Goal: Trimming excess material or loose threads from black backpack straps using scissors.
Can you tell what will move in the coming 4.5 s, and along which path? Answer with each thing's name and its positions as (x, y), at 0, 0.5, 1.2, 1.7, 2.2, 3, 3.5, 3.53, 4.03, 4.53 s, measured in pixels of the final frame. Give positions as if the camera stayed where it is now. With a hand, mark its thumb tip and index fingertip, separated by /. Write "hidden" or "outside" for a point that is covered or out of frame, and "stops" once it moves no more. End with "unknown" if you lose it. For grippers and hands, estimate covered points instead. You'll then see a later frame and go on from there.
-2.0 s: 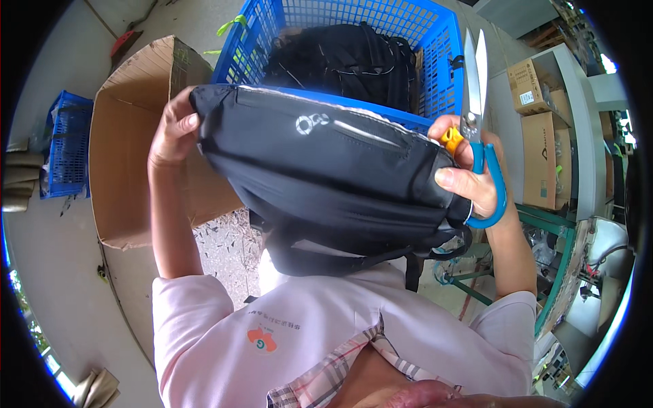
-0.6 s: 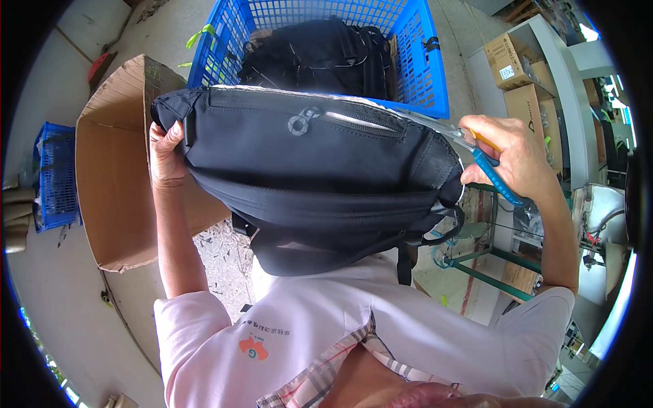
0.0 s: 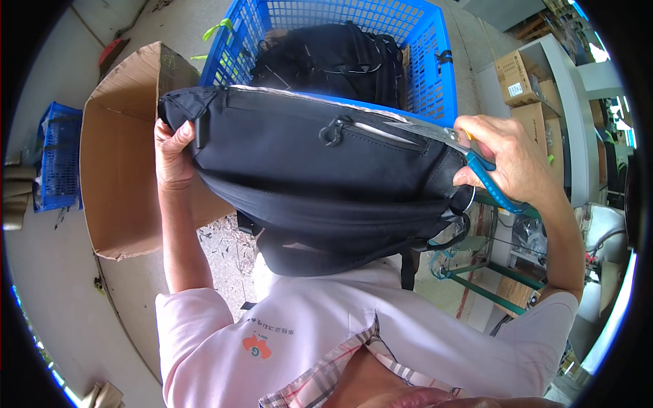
black backpack panel: (321, 175) (316, 172) (310, 174) (304, 174) (300, 174) (301, 174) (298, 178) (297, 179) (294, 180) (288, 185)
scissors with teal and yellow handles: (459, 141) (446, 124) (433, 117) (420, 111) (419, 116) (408, 110) (396, 101) (395, 101) (367, 97) (361, 106)
left hand: (191, 127)/(189, 103) (194, 128)/(193, 103) (189, 136)/(190, 105) (185, 139)/(186, 108) (186, 138)/(187, 107) (190, 134)/(204, 99) (185, 140)/(196, 104) (185, 141)/(195, 105) (181, 149)/(192, 108) (182, 152)/(190, 121)
right hand: (454, 188)/(469, 145) (444, 168)/(457, 125) (431, 156)/(441, 111) (418, 150)/(431, 102) (414, 154)/(431, 115) (411, 143)/(420, 99) (398, 141)/(410, 94) (397, 141)/(410, 95) (369, 138)/(379, 88) (362, 150)/(372, 105)

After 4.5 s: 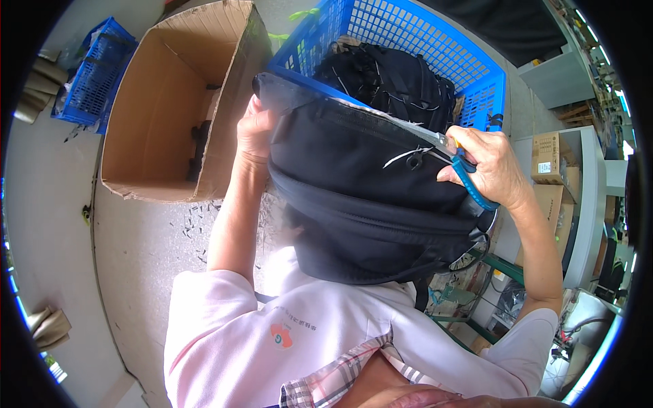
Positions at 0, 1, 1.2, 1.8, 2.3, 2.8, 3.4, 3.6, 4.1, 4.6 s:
black backpack panel: (365, 189) (361, 189) (359, 190) (366, 179) (389, 191) (390, 203) (382, 204) (380, 203) (379, 202) (372, 202)
scissors with teal and yellow handles: (447, 145) (429, 135) (430, 129) (446, 102) (474, 157) (483, 188) (476, 184) (476, 182) (475, 182) (467, 179)
left hand: (268, 116)/(279, 89) (261, 118)/(266, 103) (259, 120)/(263, 104) (289, 99)/(286, 81) (346, 127)/(339, 91) (295, 131)/(297, 92) (271, 135)/(286, 109) (272, 136)/(287, 109) (264, 137)/(281, 110) (261, 136)/(271, 112)
right hand: (436, 181)/(455, 147) (422, 177)/(439, 134) (422, 173)/(437, 127) (427, 146)/(430, 95) (450, 192)/(465, 149) (464, 226)/(488, 176) (461, 219)/(484, 169) (459, 211)/(481, 168) (462, 213)/(482, 165) (454, 206)/(473, 164)

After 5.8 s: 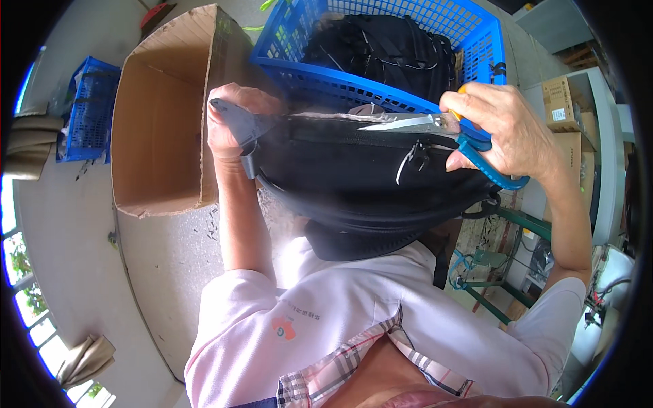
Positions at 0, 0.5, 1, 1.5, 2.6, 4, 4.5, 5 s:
black backpack panel: (362, 184) (365, 182) (368, 178) (368, 175) (372, 138) (95, 147) (181, 126) hidden
black backpack panel: (384, 53) (384, 53) (384, 53) (384, 53) (384, 53) (384, 53) (384, 53) (398, 63)
scissors with teal and yellow handles: (447, 124) (427, 119) (408, 114) (397, 113) (447, 85) (481, 138) (471, 180) (465, 194)
left hand: (242, 141)/(249, 114) (246, 143)/(248, 113) (252, 138)/(255, 111) (253, 140)/(261, 108) (279, 129)/(277, 103) (45, 205)/(44, 194) (123, 61)/(108, 62) (369, 55)/(359, 58)
right hand: (450, 168)/(452, 111) (429, 164)/(432, 105) (412, 160)/(418, 103) (398, 160)/(406, 111) (431, 110)/(431, 76) (463, 140)/(467, 128) (462, 184)/(472, 166) (455, 192)/(471, 181)

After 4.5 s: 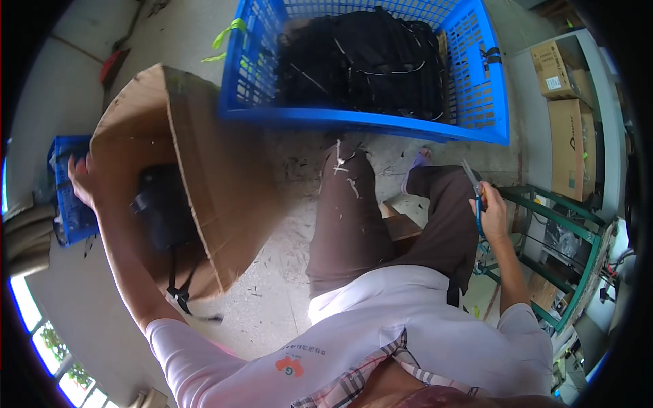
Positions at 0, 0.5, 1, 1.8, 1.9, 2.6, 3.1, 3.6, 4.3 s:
black backpack panel: (367, 63) (378, 61) (434, 21) (587, 291) (583, 284) (446, 317) (486, 274) (455, 222) (443, 240)
scissors with teal and yellow handles: (479, 196) (473, 207) (467, 194) (450, 214) (452, 185) (512, 255) (521, 244) (513, 268) (510, 274)
left hand: (79, 166)/(65, 171) (341, 62)/(330, 67) (302, 16)/(301, 14) unknown
right hand: (470, 200)/(478, 181) (462, 206)/(477, 191) (461, 198)/(475, 183) (403, 238)/(460, 183) (402, 205)/(454, 172) (500, 293)/(490, 255) (507, 270)/(505, 231) (499, 286)/(512, 250) (496, 294)/(508, 265)

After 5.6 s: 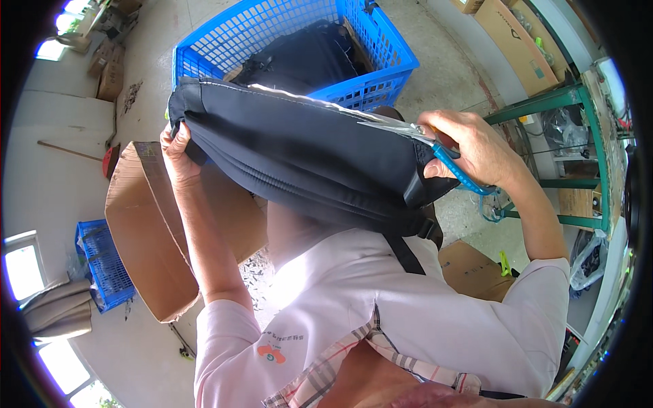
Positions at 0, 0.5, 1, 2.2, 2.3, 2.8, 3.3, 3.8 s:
scissors with teal and yellow handles: (425, 137) (422, 135) (410, 129) (391, 126) (388, 125) stops
left hand: (183, 125)/(186, 113) (185, 128)/(187, 114) (191, 126)/(194, 114) (208, 119)/(209, 109) (209, 119)/(210, 110) (210, 116)/(214, 109) (214, 114)/(217, 106) (219, 115)/(223, 107)
right hand: (422, 177)/(431, 134) (416, 175)/(421, 126) (407, 169)/(421, 130) (385, 167)/(394, 120) (383, 165)/(393, 117) (382, 158)/(393, 115) (377, 154)/(385, 108) (379, 151)/(390, 110)

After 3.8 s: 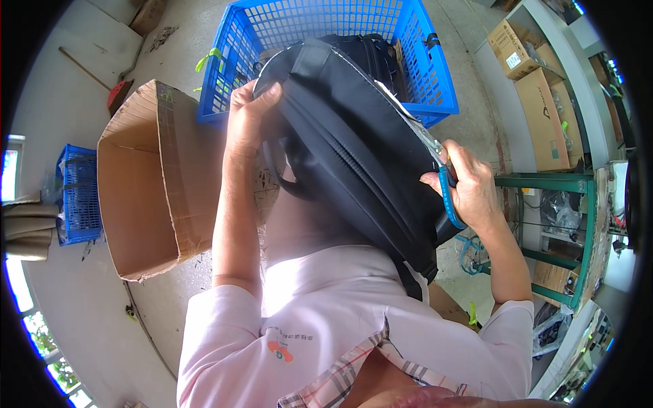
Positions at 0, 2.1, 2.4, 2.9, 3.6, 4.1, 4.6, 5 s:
black backpack panel: (355, 158) (346, 155) (345, 155) (331, 138) (353, 162) (353, 159) (352, 156) (359, 159)
scissors with teal and yellow handles: (440, 159) (430, 142) (434, 145) (473, 135) (433, 139) (425, 132) (428, 121) (454, 100)
left hand: (279, 87)/(283, 81) (275, 106)/(276, 95) (270, 111)/(269, 96) (247, 74)/(254, 65) (298, 108)/(297, 96) (304, 114)/(301, 106) (313, 115)/(306, 110) (327, 109)/(318, 109)
right hand: (422, 183)/(444, 150) (409, 167)/(437, 132) (415, 172)/(439, 141) (442, 180)/(460, 112) (410, 180)/(436, 134) (407, 168)/(432, 130) (411, 162)/(434, 114) (426, 154)/(430, 100)

